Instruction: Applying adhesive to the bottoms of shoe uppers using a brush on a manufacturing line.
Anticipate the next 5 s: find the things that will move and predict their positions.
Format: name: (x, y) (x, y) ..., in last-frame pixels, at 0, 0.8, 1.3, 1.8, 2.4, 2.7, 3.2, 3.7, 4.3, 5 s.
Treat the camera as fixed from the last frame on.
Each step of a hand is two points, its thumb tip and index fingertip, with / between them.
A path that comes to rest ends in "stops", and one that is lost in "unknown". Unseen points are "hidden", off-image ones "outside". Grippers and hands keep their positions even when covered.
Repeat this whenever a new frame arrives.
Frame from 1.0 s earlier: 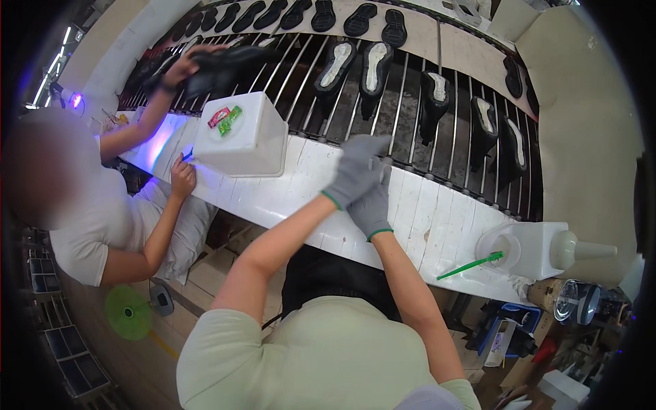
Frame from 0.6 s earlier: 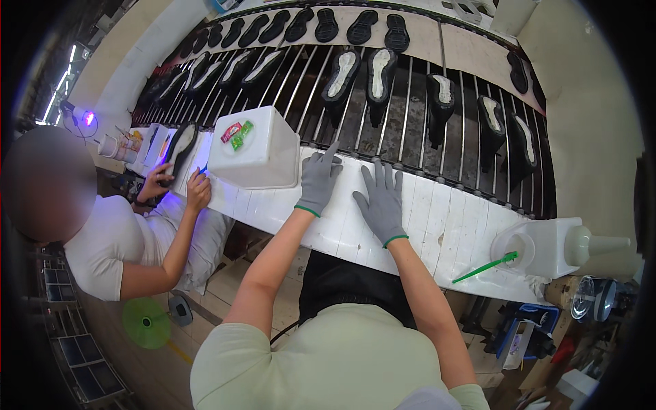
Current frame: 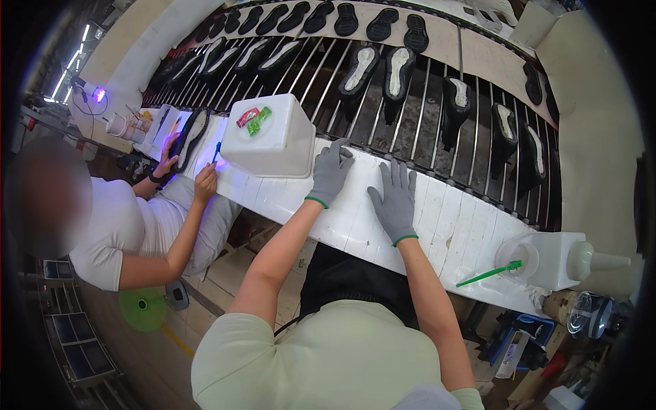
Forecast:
black shoe upper with white insole: (532, 155) (532, 155) (532, 155) (532, 155) (532, 155) (532, 155) (526, 146) (532, 147) (447, 227) (415, 245)
left hand: (350, 161)/(347, 142) (349, 151)/(344, 143) (352, 144)/(349, 138) (364, 122)/(366, 111) (426, 214)/(442, 187) (435, 215)/(443, 189) (441, 222)/(449, 198) (450, 210)/(452, 179) (439, 242)/(446, 239) (411, 262)/(424, 232)
right hand: (372, 187)/(386, 164) (374, 187)/(389, 163) (401, 182)/(420, 163) (402, 181)/(425, 162) (448, 198)/(477, 196) (484, 171)/(513, 186) (511, 167)/(540, 154) (521, 174)/(552, 152) (444, 275)/(462, 238) (489, 267)/(490, 264)

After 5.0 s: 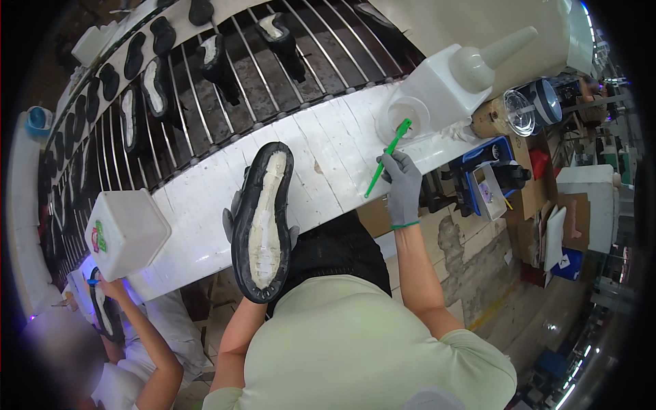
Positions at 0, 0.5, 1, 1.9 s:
black shoe upper with white insole: (263, 220) (246, 216) (255, 216) (257, 214)
green glue brush: (387, 156) (427, 136) (425, 129) (420, 127)
left hand: (294, 227)/(274, 195) (276, 223)/(254, 203) (289, 219)/(266, 188) (292, 213)/(267, 183)
right hand: (385, 157)/(385, 152) (429, 142)/(433, 138) (431, 133)/(439, 136) (427, 119)/(431, 117)

